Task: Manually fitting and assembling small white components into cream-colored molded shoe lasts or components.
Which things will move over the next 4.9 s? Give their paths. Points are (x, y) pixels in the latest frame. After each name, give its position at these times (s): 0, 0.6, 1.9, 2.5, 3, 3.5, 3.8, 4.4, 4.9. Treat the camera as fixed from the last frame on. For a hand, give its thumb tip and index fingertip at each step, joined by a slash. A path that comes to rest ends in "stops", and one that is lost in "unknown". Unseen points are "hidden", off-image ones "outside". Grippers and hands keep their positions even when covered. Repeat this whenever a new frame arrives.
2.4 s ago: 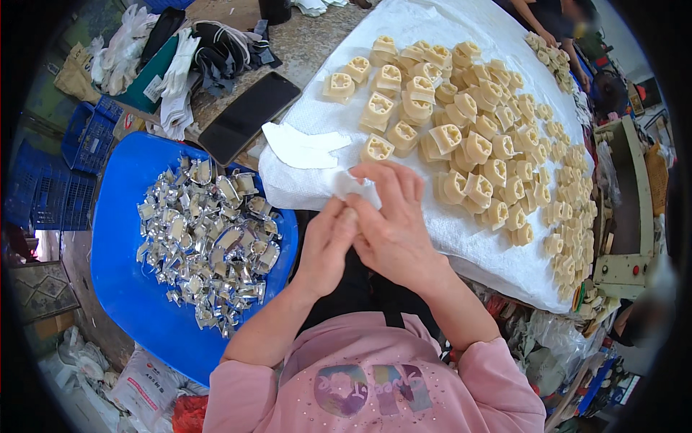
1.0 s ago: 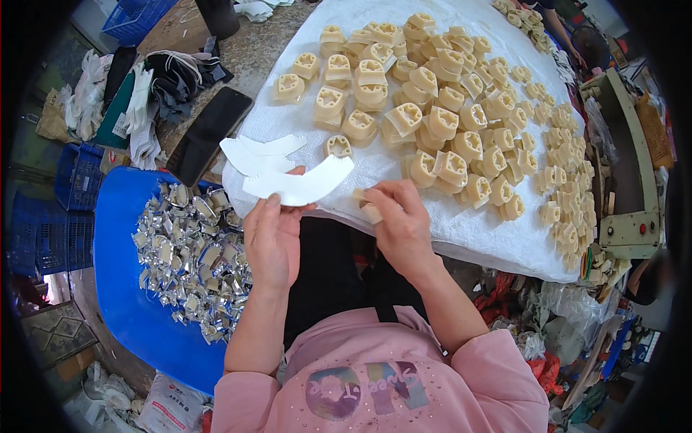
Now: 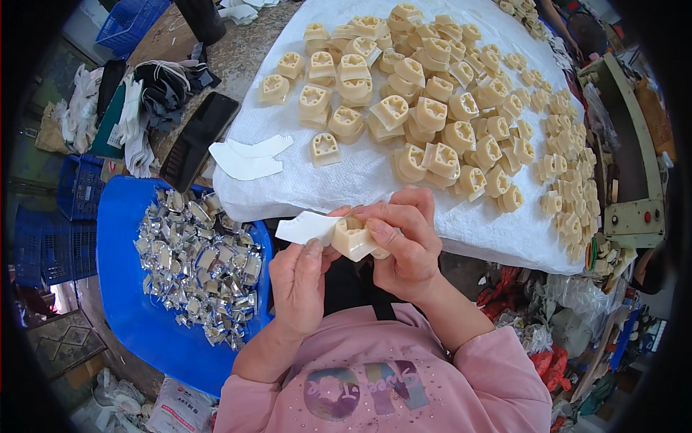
cream plastic heel block: (353, 237) (346, 223) (342, 235) (347, 252) (349, 235) (346, 248) (349, 232) (364, 228) (363, 228)
curved white and silver strip: (311, 228) (327, 223) (336, 231) (359, 231) (351, 232) (344, 247) (345, 226) (355, 223) (349, 230)
left hand: (309, 242)/(332, 210) (319, 229)/(324, 217) (342, 242)/(340, 240) (341, 262)/(338, 260) (341, 250)/(345, 246) (342, 253)/(339, 257) (343, 237)/(334, 231) (358, 230)/(353, 218) (355, 258)/(354, 238)
right hand: (362, 232)/(366, 221) (370, 239)/(363, 229) (352, 253)/(350, 235) (387, 227)/(366, 220) (368, 237)/(352, 227) (354, 244)/(345, 210) (361, 215)/(350, 190) (362, 222)/(365, 213) (369, 239)/(364, 185)

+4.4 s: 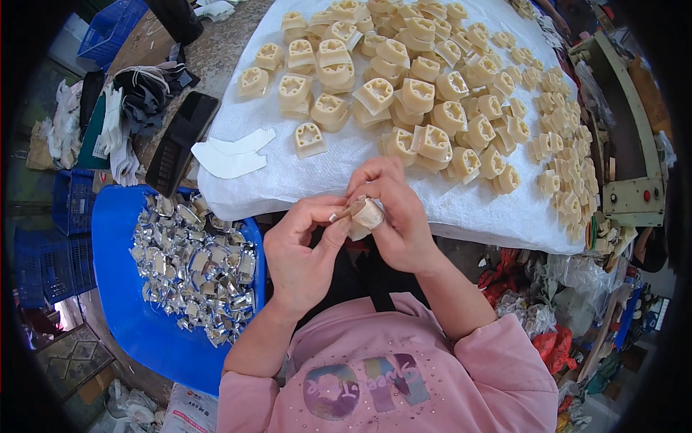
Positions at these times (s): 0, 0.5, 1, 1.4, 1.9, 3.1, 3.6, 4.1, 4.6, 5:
cream plastic heel block: (355, 220) (353, 220) (340, 233) (350, 251) (331, 222) (337, 224) (343, 219) (324, 221) (162, 266) hidden
curved white and silver strip: (345, 214) (338, 223) (335, 218) (332, 218) (329, 219) (336, 228) (344, 222) (325, 223) (163, 268) hidden
left hand: (348, 222)/(342, 210) (347, 252)/(344, 231) (332, 231)/(331, 185) (335, 241)/(341, 192) (324, 223)/(313, 177) (343, 238)/(337, 201) (358, 223)/(327, 205) (338, 222)/(303, 208) (177, 268)/(148, 261) (238, 210)/(232, 192)
right hand: (352, 213)/(355, 203) (360, 231)/(351, 174) (344, 235)/(342, 201) (335, 226)/(330, 230) (343, 230)/(323, 197) (346, 207)/(345, 207) (355, 194)/(337, 195) (330, 208)/(319, 196) (272, 175)/(254, 161) (270, 161)/(261, 157)

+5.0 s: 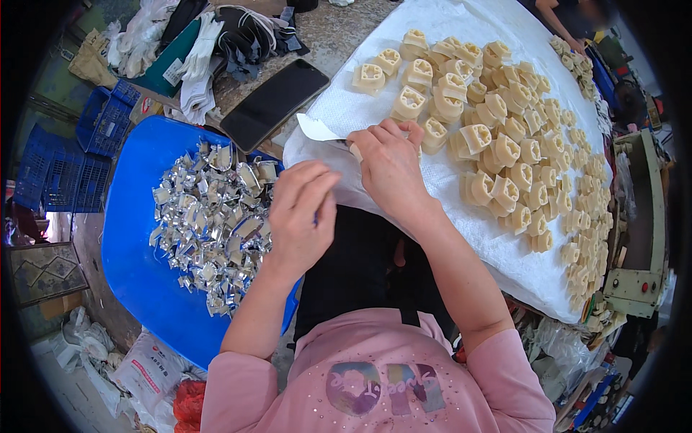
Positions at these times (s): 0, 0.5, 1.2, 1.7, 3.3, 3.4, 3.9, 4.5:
cream plastic heel block: (411, 153) (411, 153) (411, 153) (408, 146) (436, 231) (435, 231) (431, 227) (431, 244)
curved white and silver strip: (321, 132) (354, 147) (384, 172) (347, 177) (416, 222) (413, 221) (422, 226) (429, 238)
left hand: (321, 190)/(327, 171) (343, 175)/(352, 158) (370, 176)/(373, 167) (334, 173)/(351, 157) (410, 230)/(420, 210) (410, 229)/(419, 210) (412, 232)/(418, 217) (423, 240)/(423, 230)
right hand: (363, 156)/(357, 150) (379, 141)/(367, 127) (423, 196)/(419, 181) (420, 165)/(412, 143) (436, 235)/(453, 224) (436, 234)/(452, 223) (438, 251)/(441, 245) (434, 251)/(437, 241)

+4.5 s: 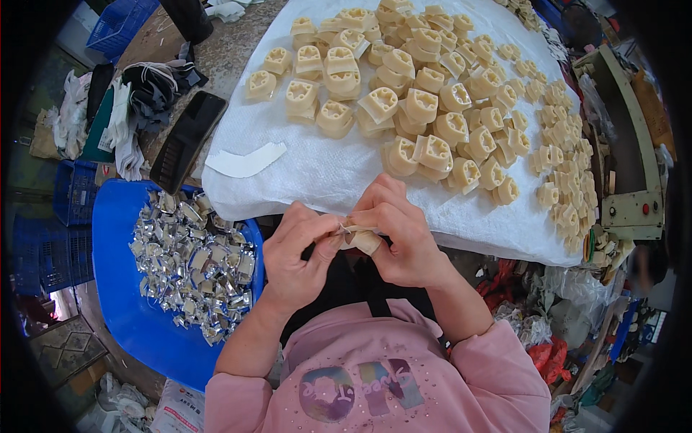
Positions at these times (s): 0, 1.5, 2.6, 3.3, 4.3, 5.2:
cream plastic heel block: (348, 235) (355, 228) (361, 231) (356, 226) (352, 260) (341, 220)
curved white and silver strip: (343, 229) (355, 228) (346, 222) (346, 229) (356, 267) (338, 213)
left hand: (342, 233)/(338, 222) (344, 247)/(349, 239) (347, 231)/(341, 220) (353, 245)/(352, 240) (337, 247)/(341, 194) (376, 264)/(318, 183)
right hand: (362, 239)/(355, 230) (375, 232)/(357, 222) (362, 222)/(356, 208) (362, 237)/(352, 201) (338, 240)/(331, 239) (342, 222)/(345, 199)

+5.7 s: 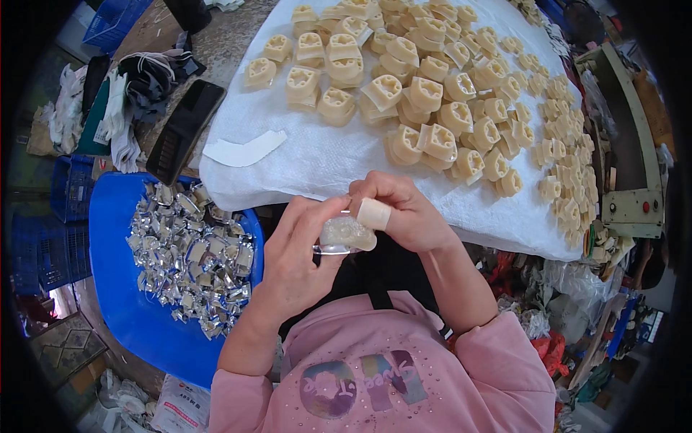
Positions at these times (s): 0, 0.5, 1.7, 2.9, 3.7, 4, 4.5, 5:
cream plastic heel block: (345, 233) (351, 234) (168, 266) hidden hidden hidden hidden hidden
curved white and silver strip: (342, 237) (351, 238) (168, 267) hidden hidden hidden hidden hidden
curved white and silver strip: (244, 153) (244, 153) (244, 153) (358, 149) (311, 195) (312, 204) (323, 202) (339, 203)
cream plastic heel block: (437, 142) (437, 142) (437, 142) (458, 139) (362, 217) (361, 219) (350, 205) (348, 200)
left hand: (345, 241)/(343, 199) (363, 237)/(344, 210) (180, 263)/(154, 248) (352, 149)/(379, 134) (314, 213)/(344, 180) (323, 222)/(347, 185) (304, 209)/(315, 190) (324, 218)/(334, 194)
right hand: (357, 206)/(353, 215) (366, 209)/(348, 207) (290, 163)/(268, 143) (460, 159)/(455, 127) (369, 211)/(376, 202) (366, 213)/(372, 201) (367, 215)/(361, 203) (368, 215)/(359, 205)

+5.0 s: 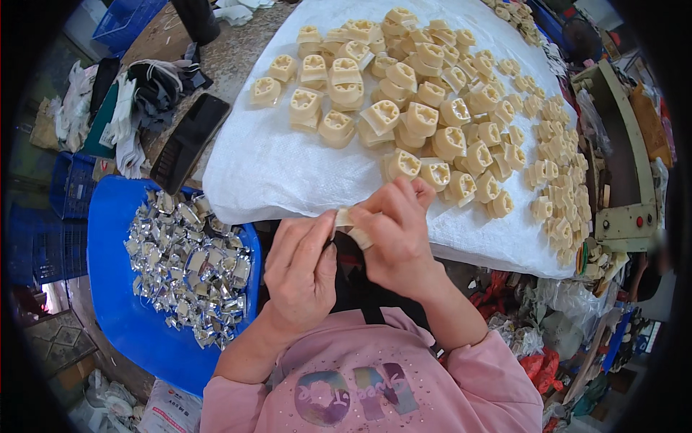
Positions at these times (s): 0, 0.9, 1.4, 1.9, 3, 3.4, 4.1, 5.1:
curved white and silver strip: (336, 222) (337, 226) (357, 231) (350, 234) (369, 229) (362, 240) (355, 249) (327, 238)
cream plastic heel block: (345, 220) (340, 236) (341, 255) (346, 235) (368, 239) (363, 250) (357, 261) (332, 251)
left hand: (322, 236)/(332, 214) (336, 242)/(332, 238) (333, 262)/(332, 260) (342, 252)/(343, 254) (366, 239)/(363, 225) (365, 243)/(359, 236) (359, 266)/(363, 207) (315, 240)/(320, 206)
right hand: (363, 235)/(355, 225) (349, 245)/(353, 219) (386, 230)/(365, 213) (372, 240)/(350, 226) (381, 233)/(373, 214) (375, 238)/(379, 224) (363, 280)/(365, 225) (342, 252)/(322, 227)

